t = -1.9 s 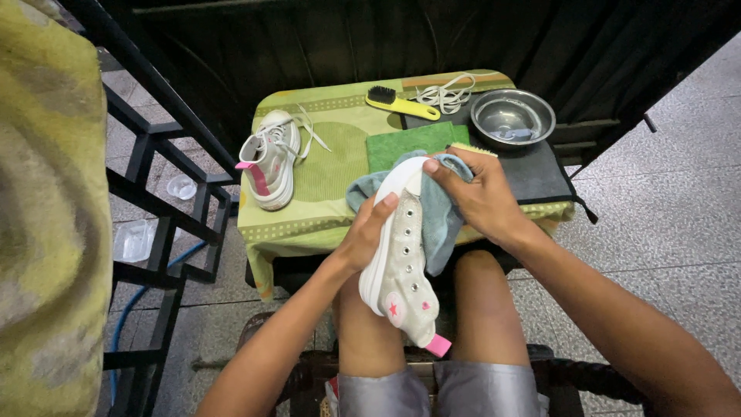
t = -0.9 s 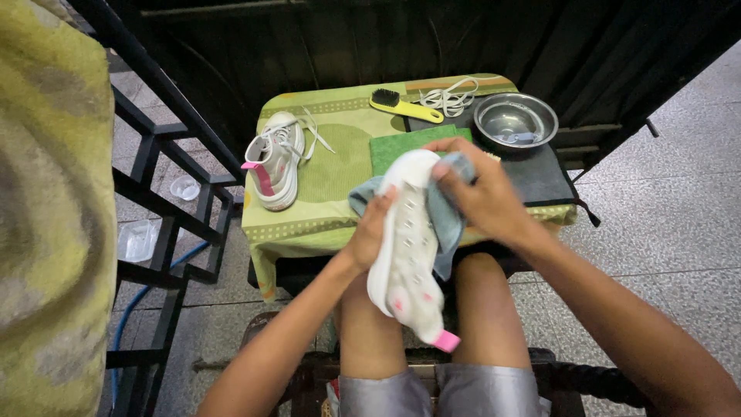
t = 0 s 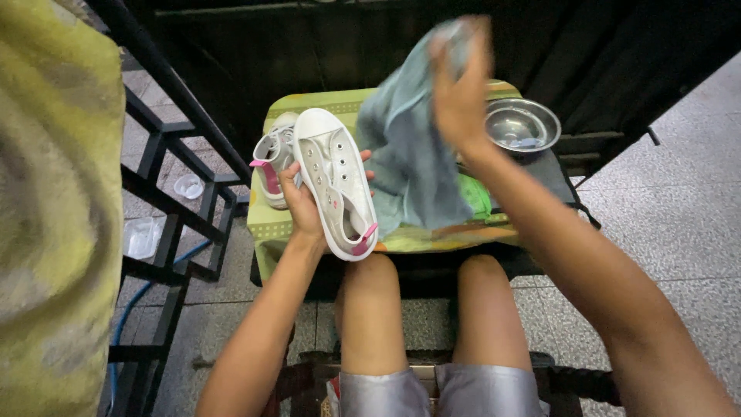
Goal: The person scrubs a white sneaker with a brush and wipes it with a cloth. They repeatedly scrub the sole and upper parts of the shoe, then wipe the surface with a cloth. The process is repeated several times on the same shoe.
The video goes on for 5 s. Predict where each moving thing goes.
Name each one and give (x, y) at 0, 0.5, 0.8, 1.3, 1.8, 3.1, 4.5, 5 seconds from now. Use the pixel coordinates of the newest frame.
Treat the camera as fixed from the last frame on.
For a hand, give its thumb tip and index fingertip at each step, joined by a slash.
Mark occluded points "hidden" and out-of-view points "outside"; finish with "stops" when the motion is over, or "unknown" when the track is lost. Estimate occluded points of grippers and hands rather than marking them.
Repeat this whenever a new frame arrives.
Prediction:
white unlaced high-top sneaker: (335, 185) (374, 178) (412, 186) (417, 195) (415, 194) (428, 199) (419, 194) (418, 192)
blue-grey cloth: (413, 145) (387, 161) stops
wooden block scrub brush: (481, 164) (479, 165) (481, 166) (527, 115) (514, 119) (473, 148) (447, 167) (454, 162)
left hand: (298, 164)/(346, 141) (379, 168)/(370, 154) (426, 191)/(393, 154) (413, 196)/(397, 173) (401, 245)/(393, 165) (425, 238)/(402, 179) (423, 225)/(390, 188) (418, 219)/(385, 186)
right hand: (440, 38)/(445, 35) (481, 179)/(502, 161) (485, 182)/(502, 163) (518, 119)/(534, 103) (505, 124)/(520, 117) (459, 167)/(454, 129) (434, 196)/(445, 156) (436, 190)/(452, 150)

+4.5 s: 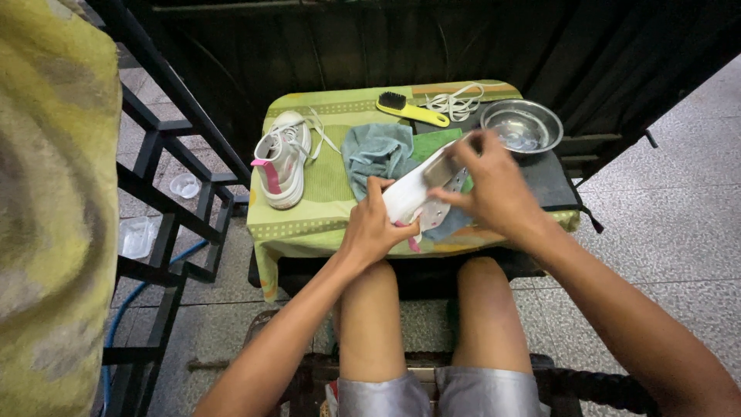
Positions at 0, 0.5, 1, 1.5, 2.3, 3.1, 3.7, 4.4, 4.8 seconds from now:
wooden block scrub brush: (449, 164) (456, 159) (435, 179) (460, 142) (485, 124) (463, 146) (464, 130) (445, 154) (420, 182)
left hand: (424, 223)/(390, 186) (419, 217)/(386, 184) (418, 220)/(385, 185) (422, 221)/(391, 185) (420, 221)/(391, 184) (419, 215)/(386, 182) (422, 222)/(392, 184) (421, 211)/(401, 169) (419, 214)/(399, 172)
right hand: (436, 194)/(447, 154) (438, 188)/(454, 147) (421, 209)/(426, 162) (441, 170)/(457, 134) (465, 142)/(483, 114) (450, 164)/(468, 130) (445, 150)/(458, 124) (429, 178)/(444, 143) (409, 208)/(416, 162)

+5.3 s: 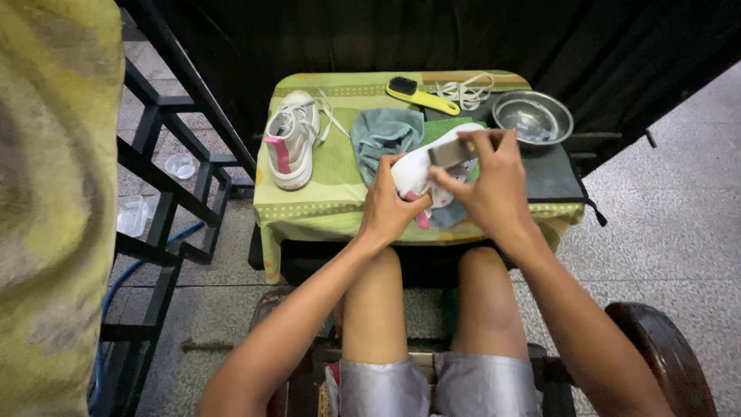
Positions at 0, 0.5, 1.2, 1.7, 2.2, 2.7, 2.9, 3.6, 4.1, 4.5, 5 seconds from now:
wooden block scrub brush: (455, 152) (438, 156) (427, 160) (416, 158) (402, 156) (425, 159) (441, 150) (434, 144) (438, 164) (468, 139) (424, 154)
left hand: (430, 196)/(405, 158) (434, 199)/(405, 163) (431, 198)/(406, 162) (417, 186)/(411, 168) (432, 187)/(410, 165) (429, 189)/(410, 156) (433, 193)/(410, 155) (432, 196)/(409, 157) (432, 193)/(408, 157) (428, 197)/(409, 163) (427, 204)/(404, 169)
right hand: (436, 175)/(461, 137) (424, 182)/(443, 139) (419, 187)/(423, 140) (406, 185)/(413, 137) (387, 191)/(393, 143) (415, 188)/(426, 141) (428, 176)/(446, 134) (420, 169)/(435, 128) (427, 190)/(438, 145) (449, 160)/(469, 129) (412, 178)/(421, 139)

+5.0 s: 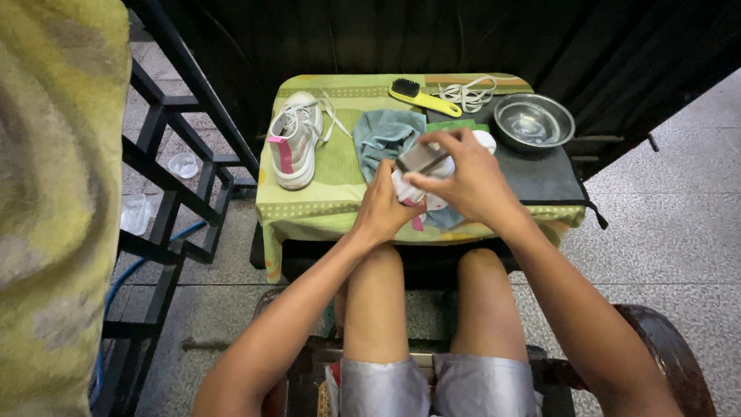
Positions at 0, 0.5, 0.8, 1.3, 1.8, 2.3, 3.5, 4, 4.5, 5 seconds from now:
wooden block scrub brush: (423, 156) (414, 159) (421, 149) (431, 148) (447, 156) (473, 143) (461, 137) (446, 151) (474, 130) (502, 123)
right hand: (410, 180)/(419, 141) (401, 186)/(409, 144) (407, 177)/(419, 136) (419, 169)/(431, 134) (431, 180)/(439, 141) (462, 169)/(470, 127) (447, 159)/(452, 131) (435, 170)/(435, 137) (454, 158)/(465, 127) (479, 147)/(496, 113)

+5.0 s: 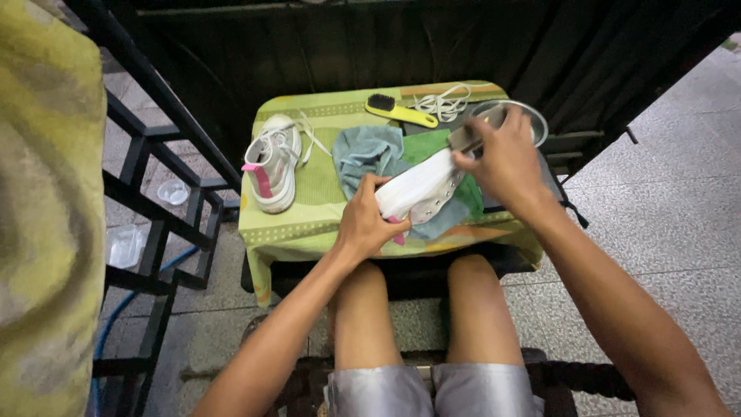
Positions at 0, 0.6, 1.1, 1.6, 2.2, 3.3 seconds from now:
wooden block scrub brush: (475, 133) (478, 144) (483, 141) (498, 133) (463, 148) (482, 144)
right hand: (454, 157)/(468, 124) (459, 170)/(476, 134) (463, 162)/(482, 132) (484, 140)/(503, 124) (447, 165)/(455, 132) (461, 163)/(489, 137)

